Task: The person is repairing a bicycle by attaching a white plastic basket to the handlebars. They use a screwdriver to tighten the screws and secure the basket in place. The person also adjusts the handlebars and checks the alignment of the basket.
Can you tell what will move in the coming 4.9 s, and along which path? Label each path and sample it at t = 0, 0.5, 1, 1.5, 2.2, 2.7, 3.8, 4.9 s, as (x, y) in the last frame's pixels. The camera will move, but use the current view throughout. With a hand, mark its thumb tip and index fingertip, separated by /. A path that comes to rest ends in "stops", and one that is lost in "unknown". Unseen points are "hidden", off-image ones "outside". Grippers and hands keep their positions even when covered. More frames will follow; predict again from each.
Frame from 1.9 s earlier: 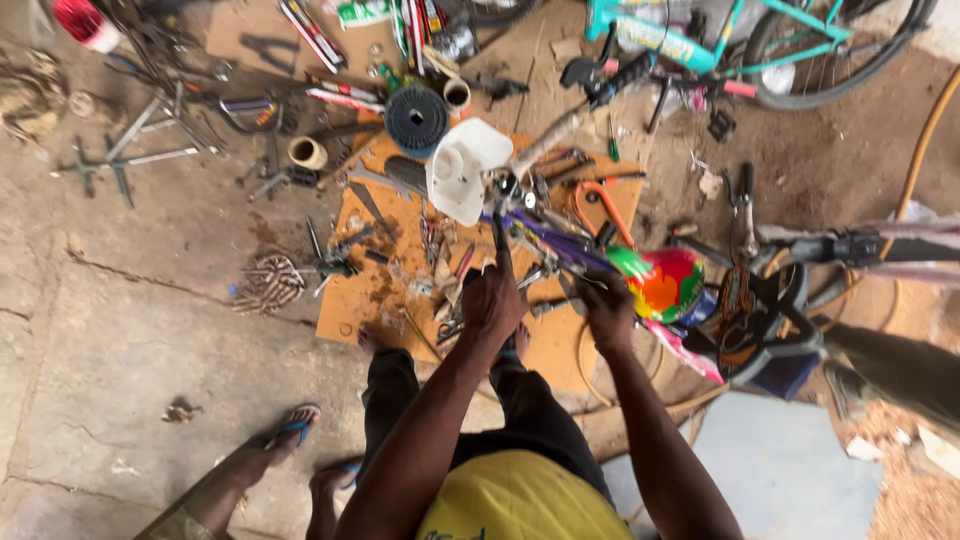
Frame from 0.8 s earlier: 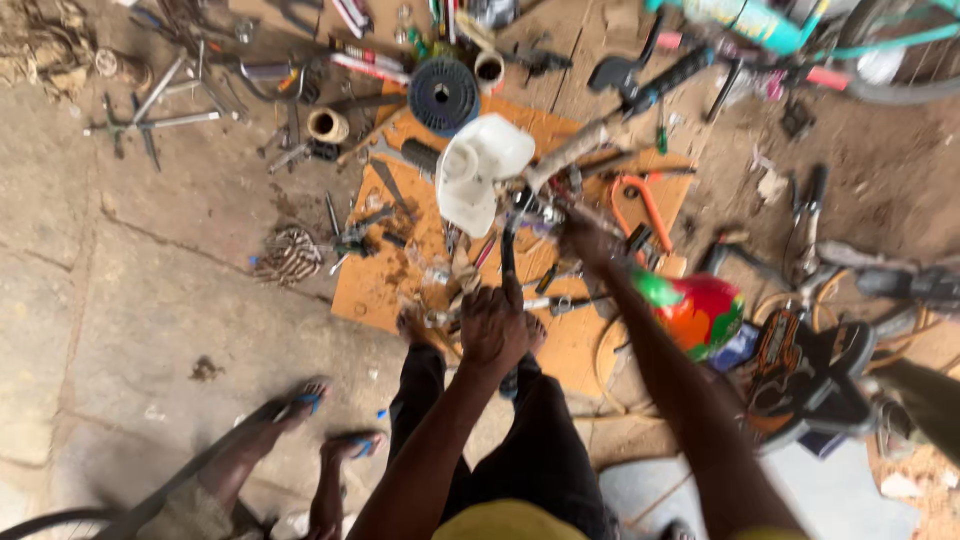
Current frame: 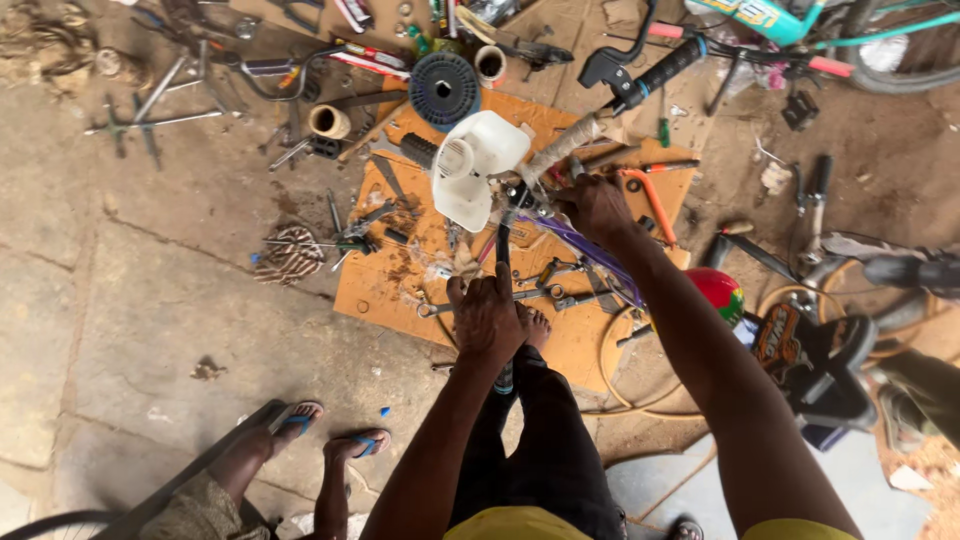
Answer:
purple child's bicycle with white basket: (578, 245) (580, 250) (562, 252) (560, 253) (561, 244) (551, 259) stops
long silver ring spanner: (489, 300) (494, 302) (473, 305) (457, 305) (447, 292) (439, 309) (431, 296) (446, 302)
silver wrench: (564, 199) (545, 229) (556, 211) (538, 213) (550, 200) (642, 163) (630, 56) (515, 242)
left hand: (520, 303)/(495, 260) (519, 310)/(493, 268) (486, 303)/(476, 271) (467, 299)/(462, 280) (474, 292)/(463, 277) (460, 307)/(449, 291) (455, 294)/(451, 281) (463, 302)/(448, 277)
right hand: (559, 207)/(554, 198) (535, 225)/(538, 226) (562, 227)/(555, 216) (543, 222)/(546, 221) (560, 218)/(556, 212) (639, 175)/(630, 190) (625, 91)/(623, 74) (511, 229)/(506, 238)

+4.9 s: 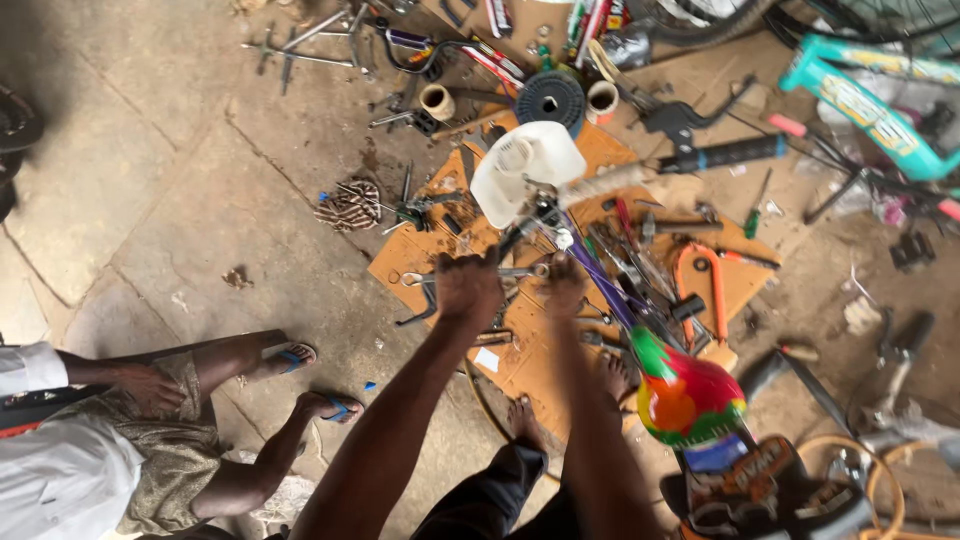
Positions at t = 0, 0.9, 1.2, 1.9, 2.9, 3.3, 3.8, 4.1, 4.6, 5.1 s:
silver wrench: (564, 255) (582, 255) (557, 263) (572, 262) (585, 249) (570, 263) (589, 255) (558, 264) (589, 239) (562, 252)
left hand: (490, 280)/(486, 251) (486, 284)/(485, 262) (489, 290)/(486, 271) (485, 280)/(485, 263) stops
right hand: (565, 241)/(557, 247) (579, 257)/(580, 254) (560, 275)/(553, 267) (579, 255)/(577, 246) (580, 250)/(582, 247) (584, 268)/(563, 261) (576, 257)/(581, 256) (551, 288)/(552, 282) (578, 238)/(588, 240) (564, 257)/(552, 255)

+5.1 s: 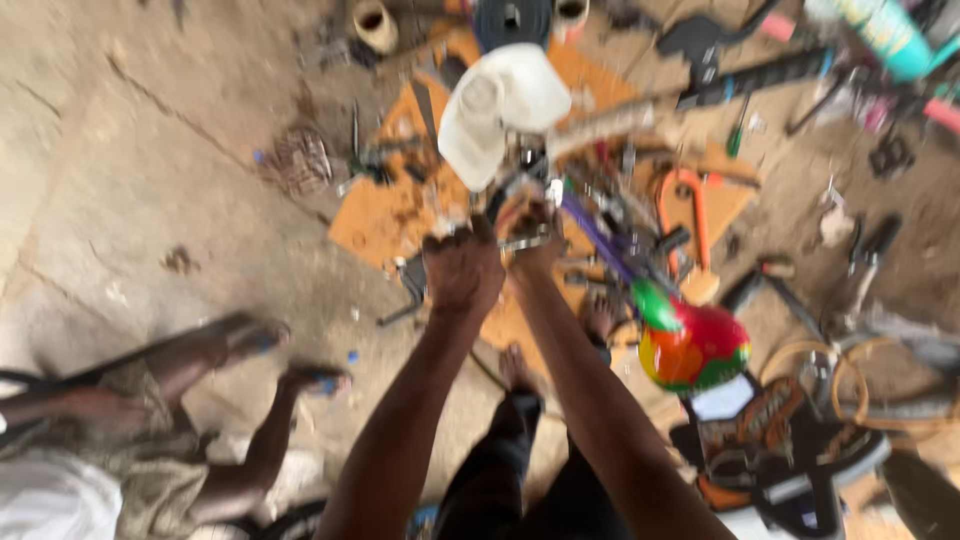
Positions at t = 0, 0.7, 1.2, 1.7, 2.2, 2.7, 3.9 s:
purple child's bicycle with white basket: (594, 234) (595, 241) (591, 241) (590, 241) (596, 257) (584, 244) (592, 241)
long silver ring spanner: (471, 252) (477, 261) (473, 262) (473, 264) (470, 279) (470, 264) (474, 266)
silver wrench: (547, 208) (561, 220) (575, 200) (558, 222) (574, 215) (572, 200) (581, 218)
right hand: (551, 214)/(537, 213) (581, 205)/(562, 193) (574, 208)/(572, 200) (564, 220)/(555, 216) (564, 202)/(574, 196) (565, 207)/(578, 199) (565, 216)/(565, 204)

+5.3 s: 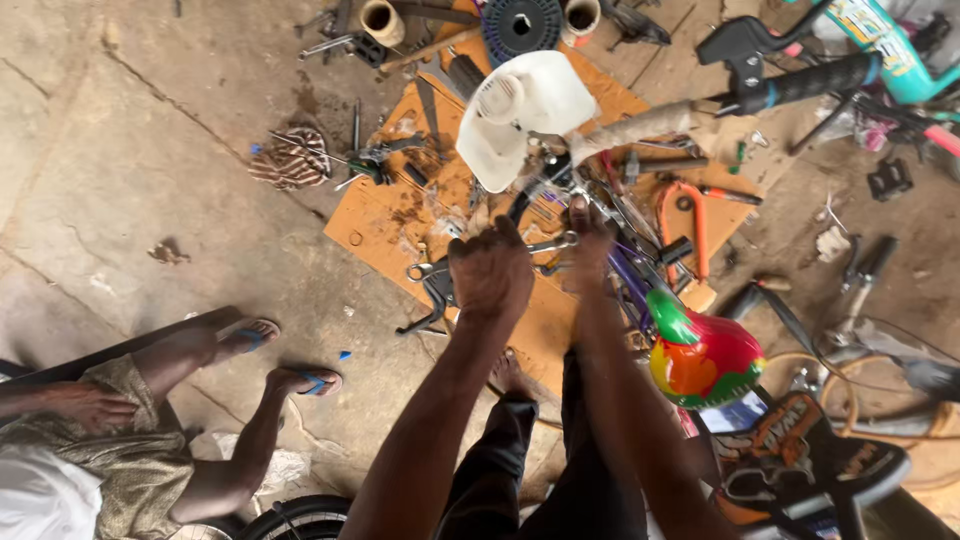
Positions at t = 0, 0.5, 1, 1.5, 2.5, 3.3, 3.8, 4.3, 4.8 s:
long silver ring spanner: (495, 256) (502, 249) (497, 255) (486, 257) (486, 252) (486, 256) (499, 256) (505, 252) (601, 285)
silver wrench: (581, 213) (594, 190) (565, 205) (590, 193) (588, 197) (589, 199) (581, 210) (585, 249) (622, 255)
left hand: (510, 239)/(493, 217) (522, 244)/(506, 217) (512, 245)/(498, 232) (500, 251)/(490, 231) (501, 253)/(493, 233) (500, 255)/(491, 233) (510, 243)/(498, 230) (523, 252)/(502, 225) (497, 261)/(491, 228)
right hand: (581, 194)/(570, 199) (592, 196)/(607, 198) (576, 207)/(557, 214) (590, 201)/(597, 198) (582, 219)/(595, 225) (579, 228)/(585, 229) (588, 190)/(571, 197) (575, 234)/(550, 249) (625, 232)/(612, 234)

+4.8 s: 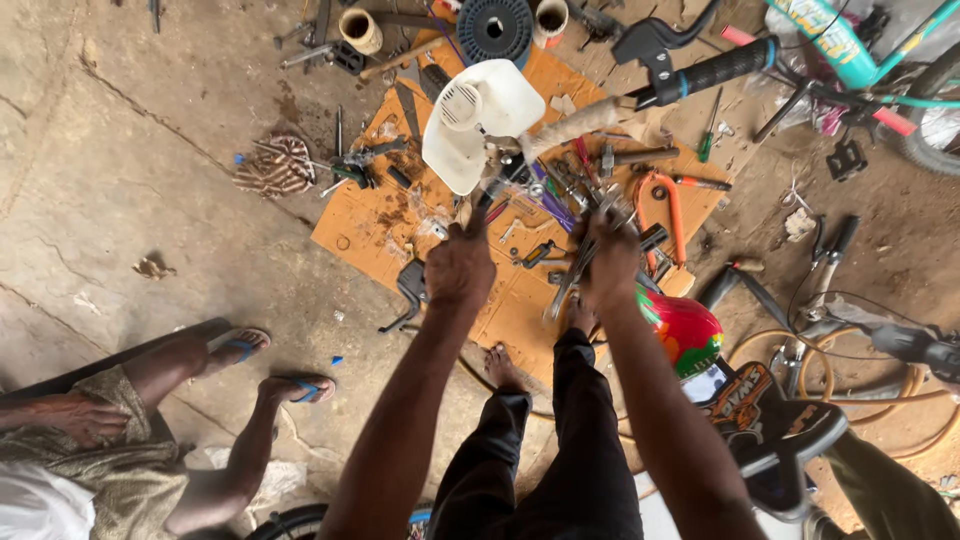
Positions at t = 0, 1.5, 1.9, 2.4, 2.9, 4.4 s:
long silver ring spanner: (579, 262) (562, 280) (613, 297) (594, 221) (593, 207) (526, 233)
silver wrench: (597, 233) (583, 299) (619, 300) (585, 212) (577, 201) (534, 217)
left hand: (480, 246)/(473, 216) (512, 224)/(489, 200) (499, 215)/(479, 210) (478, 253)/(469, 249) (441, 310)/(428, 318) (450, 299)/(433, 298)
right hand: (598, 210)/(586, 213) (562, 301)/(566, 285) (612, 304)/(606, 279) (579, 211)/(579, 209) (580, 205)/(575, 193) (518, 239)/(527, 224)

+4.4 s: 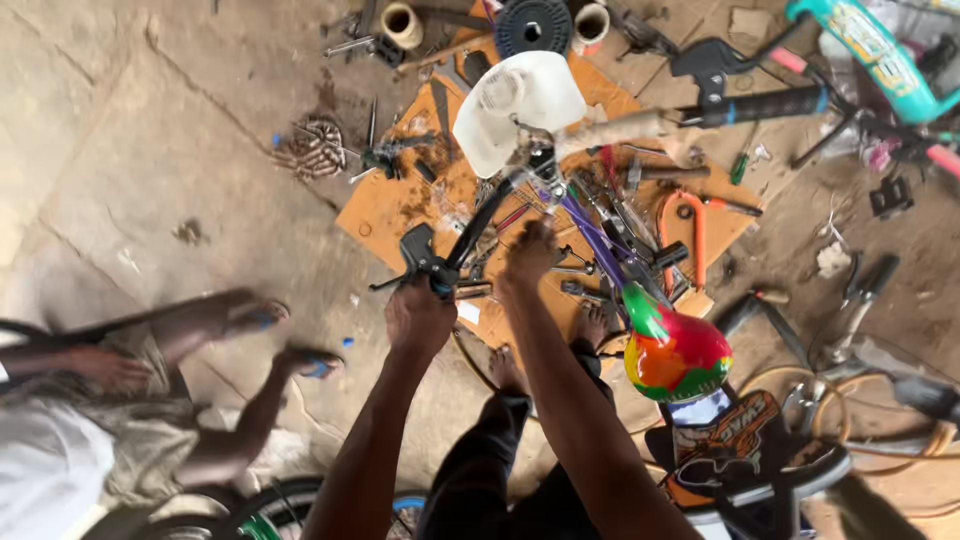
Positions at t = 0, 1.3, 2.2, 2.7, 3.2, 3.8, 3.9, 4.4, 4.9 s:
purple child's bicycle with white basket: (594, 240) (591, 221) (598, 240) (599, 249) (587, 248) (592, 240) (594, 238) (600, 232) (592, 219)
long silver ring spanner: (537, 240) (608, 200) (550, 216) (446, 349) (515, 340) (597, 330) (629, 321) (645, 305) (631, 277)
silver wrench: (546, 225) (601, 186) (558, 197) hidden hidden (604, 335) (634, 326) (650, 309) (635, 280)
left hand: (448, 298)/(432, 295) (483, 283)/(470, 273) (479, 304)/(462, 286) (494, 285)/(471, 284) (470, 310)/(454, 314) (455, 290)/(451, 284) (461, 280)/(458, 275) (452, 283)/(446, 277) (453, 286)/(447, 279)
right hand: (528, 245)/(539, 231) (601, 221)/(604, 237) (550, 210)/(535, 212) (475, 326)/(447, 321) (453, 348)/(435, 346) (598, 340)/(594, 341) (632, 334)/(625, 333) (643, 315)/(636, 314) (633, 304)/(623, 288)

